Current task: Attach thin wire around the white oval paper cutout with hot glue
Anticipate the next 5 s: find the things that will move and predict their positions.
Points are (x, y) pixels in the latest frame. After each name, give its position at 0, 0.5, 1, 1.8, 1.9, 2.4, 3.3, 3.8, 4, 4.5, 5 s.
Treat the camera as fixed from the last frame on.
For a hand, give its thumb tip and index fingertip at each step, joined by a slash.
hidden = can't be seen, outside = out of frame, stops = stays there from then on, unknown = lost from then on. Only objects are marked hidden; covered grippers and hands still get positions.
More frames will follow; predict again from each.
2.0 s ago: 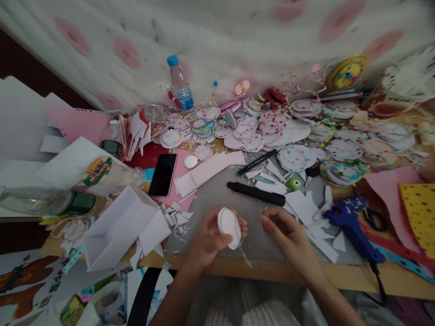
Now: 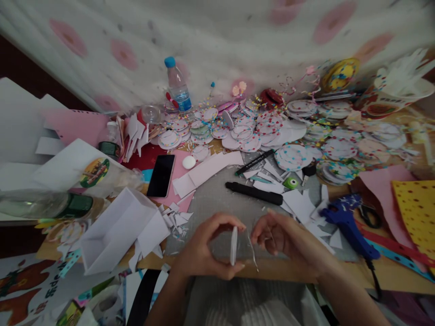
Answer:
white oval paper cutout: (234, 245) (231, 233) (227, 230) (230, 235) (231, 235) (221, 231) (229, 254) (235, 254) (235, 253) (234, 253) (229, 244)
thin white wire: (251, 246) (247, 236) (246, 239) (247, 254) (248, 255) (241, 234) (245, 247) (247, 243) stops
left hand: (239, 269)/(240, 227) (242, 255)/(232, 218) (236, 249)/(229, 215) (229, 242)/(238, 220) (228, 243)/(240, 221) (235, 249)/(221, 214) (238, 265)/(229, 237) (244, 264)/(237, 237) (244, 264)/(236, 234) (243, 270)/(232, 233) (246, 266)/(228, 226)
right hand: (266, 211)/(257, 236) (258, 233)/(259, 242) (262, 245)/(255, 248) (277, 266)/(246, 257) (281, 269)/(248, 260) (262, 232)/(250, 234) (257, 224)/(256, 227) (254, 231)/(251, 238) (253, 235)/(244, 232) (255, 238)/(245, 239) (254, 233)/(248, 236)

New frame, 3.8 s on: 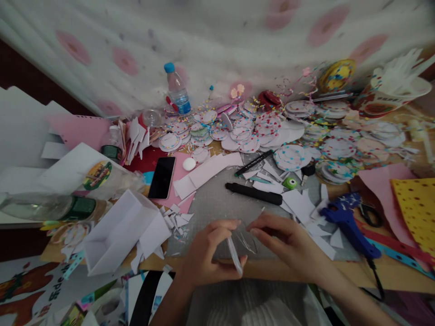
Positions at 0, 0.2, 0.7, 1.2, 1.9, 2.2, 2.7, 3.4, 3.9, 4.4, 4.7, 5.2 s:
white oval paper cutout: (235, 254) (234, 253) (233, 253) (228, 244) (226, 233) (224, 235) (226, 228) (235, 240) (229, 230) (216, 218) (226, 220) (229, 228)
thin white wire: (246, 243) (246, 242) (248, 244) (247, 242) (244, 235) (242, 235) (242, 231) (252, 245) (242, 233) (228, 217) (240, 224) (241, 229)
left hand: (243, 264)/(235, 236) (244, 264)/(235, 233) (243, 269)/(231, 232) (244, 265)/(226, 225) (239, 249)/(226, 217) (237, 249)/(223, 218) (228, 233)/(230, 216) (234, 239)/(240, 222) (237, 228)/(234, 216) (228, 223)/(216, 207) (236, 233)/(220, 207) (232, 231)/(238, 223)
right hand: (253, 230)/(250, 238) (252, 234)/(243, 232) (254, 237)/(244, 238) (252, 233)/(247, 236) (256, 224)/(245, 220) (254, 217)/(249, 208) (255, 235)/(256, 242) (264, 242)/(262, 248) (271, 241)/(272, 236) (267, 238)/(255, 227) (248, 228)/(244, 227) (244, 233)/(247, 235)

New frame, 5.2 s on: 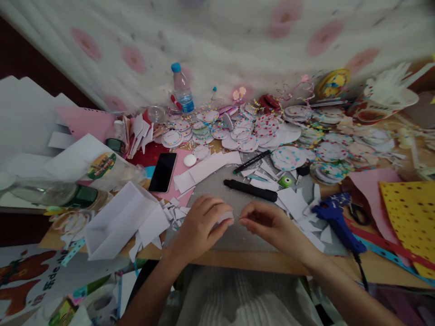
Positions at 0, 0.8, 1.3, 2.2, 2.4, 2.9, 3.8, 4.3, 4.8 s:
white oval paper cutout: (225, 217) (227, 221) (228, 213) (211, 217) (211, 216) (214, 220) (219, 219) (231, 219) (235, 222)
thin white wire: (237, 218) (235, 219) (236, 214) (229, 215) (230, 215) (232, 222) (229, 236) (234, 231) (228, 242)
left hand: (228, 219)/(234, 212) (227, 218)/(234, 220) (224, 217)/(234, 220) (213, 213)/(202, 188) (207, 215)/(209, 196) (226, 221)/(224, 202) (222, 237)/(224, 192) (232, 249)/(227, 199) (229, 219)/(233, 216)
right hand: (239, 221)/(242, 224) (241, 224)/(237, 230) (247, 224)/(235, 220) (239, 219)/(237, 225) (240, 222)/(238, 227) (247, 238)/(235, 231) (266, 216)/(257, 212) (245, 214)/(245, 216) (243, 215)/(238, 212)

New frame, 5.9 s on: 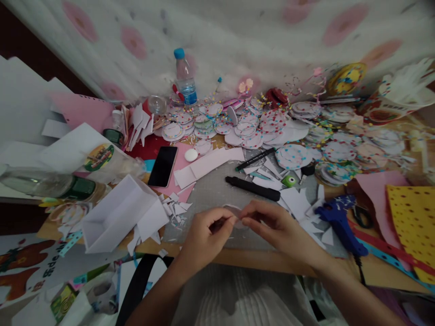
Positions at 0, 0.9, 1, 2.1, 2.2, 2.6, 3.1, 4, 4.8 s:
white oval paper cutout: (236, 222) (233, 227) (233, 226) (235, 218) (234, 219) (222, 212) (234, 213) (255, 220) (247, 222)
thin white wire: (235, 216) (232, 212) (232, 212) (250, 224) (250, 225) (234, 228) (239, 228) (241, 242) (233, 221)
left hand: (234, 219)/(237, 225) (231, 217)/(234, 228) (231, 215)/(234, 227) (226, 216)/(232, 203) (229, 218)/(234, 204) (219, 207)/(229, 199) (229, 206)/(242, 219) (243, 213)/(249, 220) (234, 217)/(239, 222)
right hand: (243, 219)/(240, 222) (242, 221)/(238, 225) (241, 220)/(239, 225) (248, 206)/(250, 217) (248, 206)/(249, 217) (276, 221)/(272, 215) (347, 235)/(358, 227) (260, 215)/(259, 212) (253, 216)/(255, 219)

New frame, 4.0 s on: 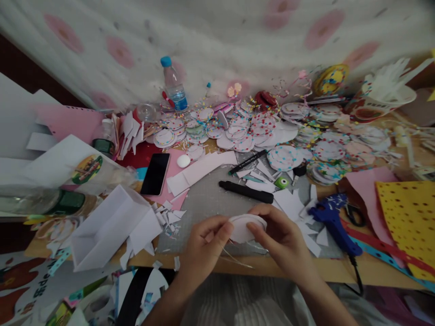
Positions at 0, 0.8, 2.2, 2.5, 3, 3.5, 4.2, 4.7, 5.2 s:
white oval paper cutout: (246, 228) (239, 231) (226, 218) (222, 217) (222, 219) (224, 228) (228, 237) (227, 222) (227, 222)
thin white wire: (232, 254) (225, 230) (232, 231) (227, 227) (227, 233) (223, 233) (226, 244) (227, 233) (226, 232)
blue hot glue gun: (333, 222) (333, 222) (333, 222) (333, 220) (328, 230) (318, 250) (302, 257) (271, 235) (263, 232)
left hand: (234, 222)/(240, 229) (225, 226)/(231, 231) (215, 221)/(214, 225) (211, 217)/(210, 221) (210, 220)/(210, 223) (208, 237)/(214, 236) (214, 246)/(220, 250) (218, 221)/(220, 222) (218, 222)/(221, 222)
right hand: (250, 223)/(249, 220) (243, 224)/(246, 227) (300, 213)/(304, 204) (322, 226)/(337, 218) unknown

